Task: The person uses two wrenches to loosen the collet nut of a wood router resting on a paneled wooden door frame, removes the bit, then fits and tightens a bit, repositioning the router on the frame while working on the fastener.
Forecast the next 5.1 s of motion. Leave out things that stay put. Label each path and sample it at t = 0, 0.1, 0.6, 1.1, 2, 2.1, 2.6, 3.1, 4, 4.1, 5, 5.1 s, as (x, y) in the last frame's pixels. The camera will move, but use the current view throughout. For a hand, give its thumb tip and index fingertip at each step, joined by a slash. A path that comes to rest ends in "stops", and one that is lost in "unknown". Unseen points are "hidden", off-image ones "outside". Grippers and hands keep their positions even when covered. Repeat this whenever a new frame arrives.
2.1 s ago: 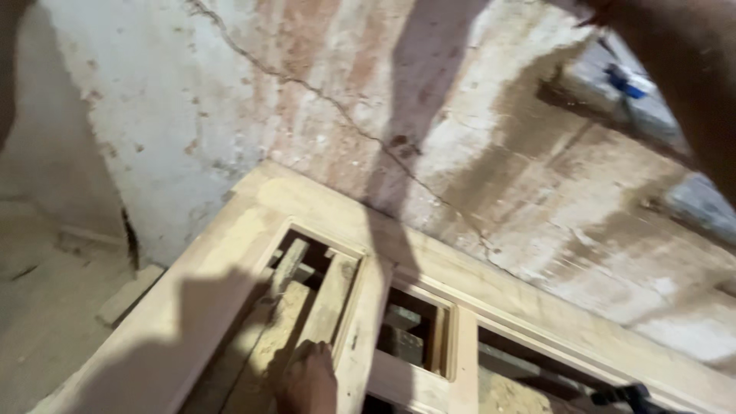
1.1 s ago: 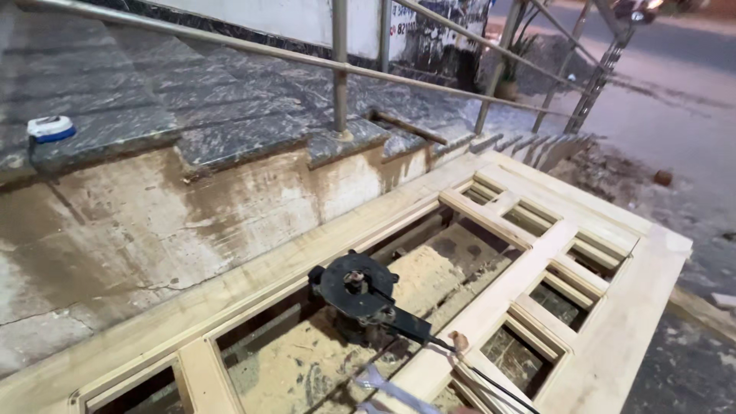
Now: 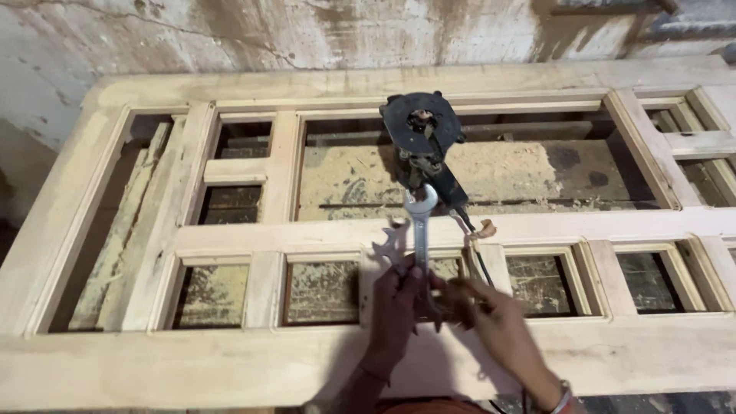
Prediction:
large silver open-end wrench: (421, 251) (399, 251) (381, 284) (389, 293) (429, 243) (431, 243) (482, 242) (490, 260) (485, 271) (485, 270) (479, 286) (478, 286)
small silver open-end wrench: (397, 267) (376, 257) (360, 283) (366, 293) (406, 239) (406, 235) (395, 263) (395, 216) (438, 227) (440, 226) (387, 194) (386, 191)
black electric wood router: (421, 138) (421, 138) (429, 138) (421, 171) (425, 163) stops
left hand: (417, 270)/(429, 271) (396, 265)/(407, 265) (378, 291)/(389, 284) (385, 299)/(394, 304) (423, 246)/(436, 247) (420, 243)/(433, 244) (401, 248)/(410, 255) (401, 206)/(404, 211) (436, 209)/(437, 208) (438, 209)/(438, 208) (385, 185)/(379, 187) (390, 190)/(382, 189)
right hand: (460, 297)/(454, 276) (472, 263)/(470, 251) (441, 207)/(466, 190) (466, 223)/(473, 195) (438, 272)/(433, 257) (445, 269)/(437, 257) (489, 271)/(479, 262) (499, 289)/(489, 278) (494, 301)/(481, 289) (494, 301)/(482, 289) (490, 313)/(477, 303) (490, 314)/(477, 306)

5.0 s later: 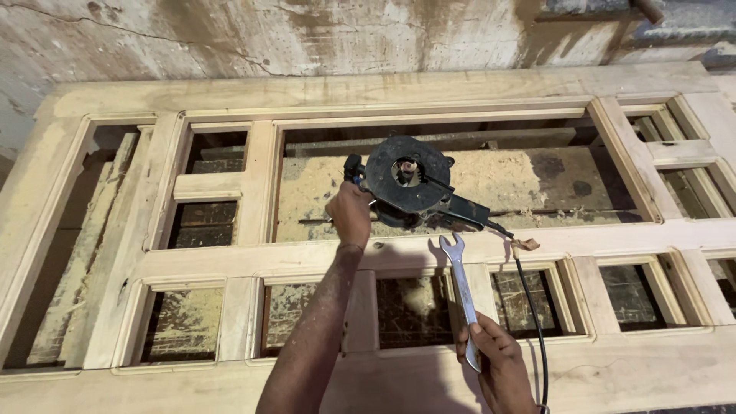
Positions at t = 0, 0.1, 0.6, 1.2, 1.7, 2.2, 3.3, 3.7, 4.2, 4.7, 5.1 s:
large silver open-end wrench: (465, 299) (464, 299) (457, 301) (458, 306) (454, 307) (459, 295) (444, 265) (421, 242) (384, 268) (356, 243) (373, 216)
small silver open-end wrench: (370, 204) (370, 201) (361, 197) (360, 197) (386, 213) (389, 212) (390, 216) (387, 215) (388, 218) (385, 220) (413, 224)
left hand: (368, 194)/(362, 196) (374, 200)/(366, 199) (368, 199)/(363, 198) (357, 201)/(352, 196) (376, 227)/(380, 222) (386, 228)/(386, 221) (383, 239)/(380, 230) (372, 231)/(375, 225) (393, 278)/(403, 282) (358, 250)/(364, 270) (376, 216)/(368, 240)
right hand: (476, 327)/(463, 316) (476, 328)/(463, 319) (470, 330)/(458, 318) (470, 334)/(458, 322) (468, 334)/(454, 325) (471, 325)/(457, 311) (451, 292)/(437, 284) (427, 264)/(414, 259) (403, 301)/(398, 284) (380, 229)/(373, 233) (410, 238)/(400, 241)

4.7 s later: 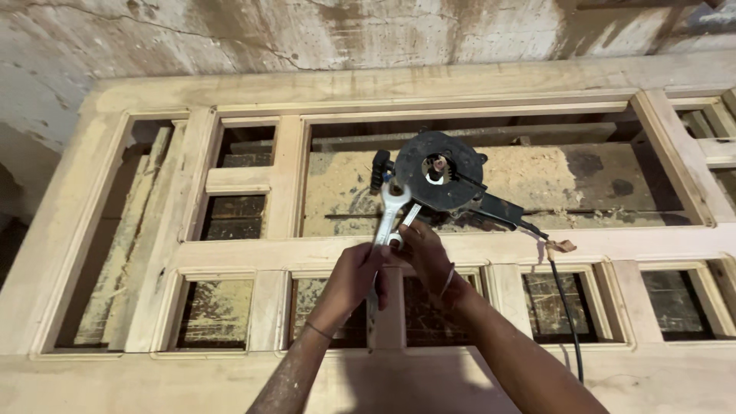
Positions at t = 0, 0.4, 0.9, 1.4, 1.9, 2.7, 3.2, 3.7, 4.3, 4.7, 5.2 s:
large silver open-end wrench: (382, 239) (398, 212) (391, 196) (392, 195) (403, 200) (406, 205) (405, 222) (402, 245) (403, 242) (410, 250) (415, 254)
small silver open-end wrench: (411, 216) (438, 221) (441, 226) (442, 227) (445, 227) (449, 232) (448, 245) hidden hidden hidden hidden
left hand: (384, 246)/(389, 266) (401, 212)/(393, 236) (396, 190)/(383, 212) (400, 188)/(390, 206) (390, 191)/(394, 209) (397, 208)/(394, 222) (397, 220)/(410, 245) (399, 245)/(390, 277) (405, 241)/(402, 266) (406, 259)/(401, 280) (415, 262)/(409, 280)
right hand: (405, 226)/(398, 229) (435, 234)/(425, 237) (441, 235)/(430, 240) (443, 236)/(431, 240) (445, 235)/(433, 238) (451, 236)/(437, 243) (445, 243)/(437, 254) (436, 275)/(451, 287) (443, 269)/(457, 280) (440, 284)/(449, 279) (448, 285)/(453, 280)

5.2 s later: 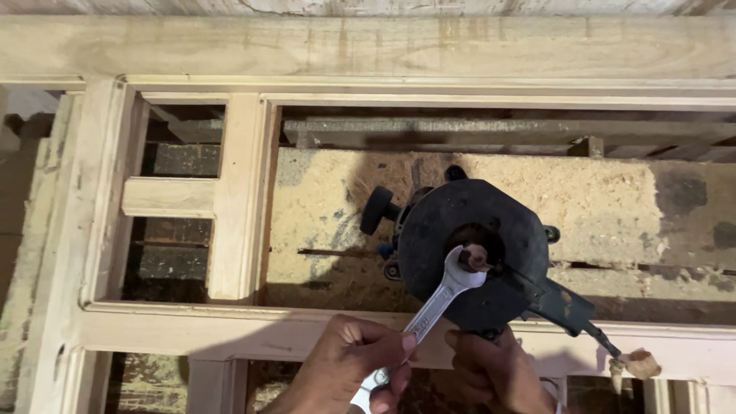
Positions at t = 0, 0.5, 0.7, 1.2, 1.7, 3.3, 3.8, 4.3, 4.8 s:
large silver open-end wrench: (416, 328) (402, 305) (393, 302) (412, 298) (420, 320) hidden hidden (435, 319) (461, 290)
left hand: (415, 341)/(405, 371) (396, 311)/(396, 338) (389, 301)/(387, 332) (412, 302)/(409, 339) (404, 346)/(392, 368) unknown
right hand: (455, 338)/(462, 326) (459, 330)/(473, 330) (462, 339)/(475, 340) (461, 327)/(465, 328) (457, 345)/(468, 317) (461, 335)/(474, 341) (453, 319)/(466, 328) (435, 308)/(449, 321) (455, 320)/(468, 339)

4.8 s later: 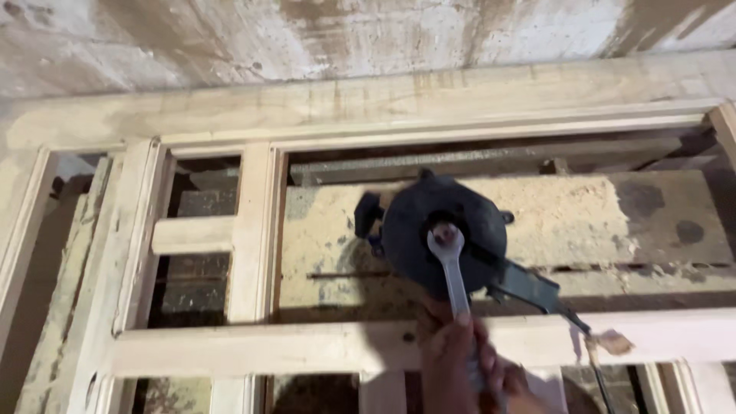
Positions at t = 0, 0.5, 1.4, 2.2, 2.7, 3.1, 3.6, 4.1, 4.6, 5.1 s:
large silver open-end wrench: (460, 305) (496, 251) (478, 236) (416, 286) (413, 251) (419, 239) (443, 252) (486, 238) (497, 246) (520, 269)
small silver open-end wrench: hidden hidden (403, 270) (447, 269) (455, 276) (456, 278) (438, 264) (420, 251) (411, 254) (419, 251)
left hand: (461, 317)/(481, 338) (502, 246)/(536, 268) (496, 242)/(511, 253) (424, 315)/(430, 333) (404, 260)/(411, 282) (409, 249)/(420, 269) (441, 259)/(453, 278) (506, 244)/(528, 250) (523, 252)/(540, 262) (548, 273)/(568, 293)
right hand: (459, 339)/(475, 356) (390, 258)/(398, 278) (398, 223)/(408, 251) (438, 230)/(437, 252) (450, 246)/(444, 262) (449, 246)/(436, 258) (447, 248)/(439, 258) (414, 248)/(406, 258) (401, 246)/(394, 256) (410, 242)/(402, 254)

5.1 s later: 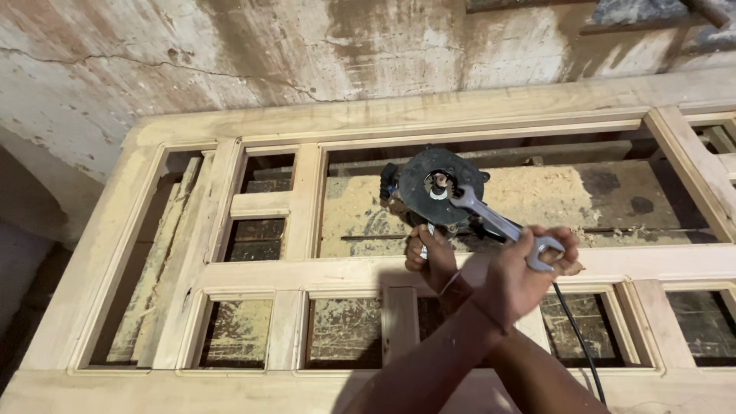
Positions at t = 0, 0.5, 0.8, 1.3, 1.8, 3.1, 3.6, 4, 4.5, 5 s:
large silver open-end wrench: (506, 228) (430, 229) (416, 216) (440, 225) (461, 229) (410, 261) (403, 266) (406, 264) (407, 263) (424, 247)
small silver open-end wrench: (429, 232) (446, 248) (449, 247) hidden hidden (454, 218) (454, 211) stops
left hand: (527, 229)/(543, 243) (437, 247)/(442, 263) (412, 230)/(419, 242) (450, 237)/(456, 254) (468, 236)/(481, 248) (415, 275)/(422, 291) (408, 281)/(415, 296) (411, 279)/(419, 294) (410, 279)/(417, 296) (421, 256)/(429, 279)
right hand: (422, 225)/(416, 235) (437, 230)/(427, 244) (442, 228)/(430, 238) (436, 239)/(422, 235) (454, 249)/(449, 236) (459, 219)/(450, 242) (457, 209)/(449, 232) (457, 214)/(448, 237) (459, 216)/(452, 238) (467, 213)/(453, 231)

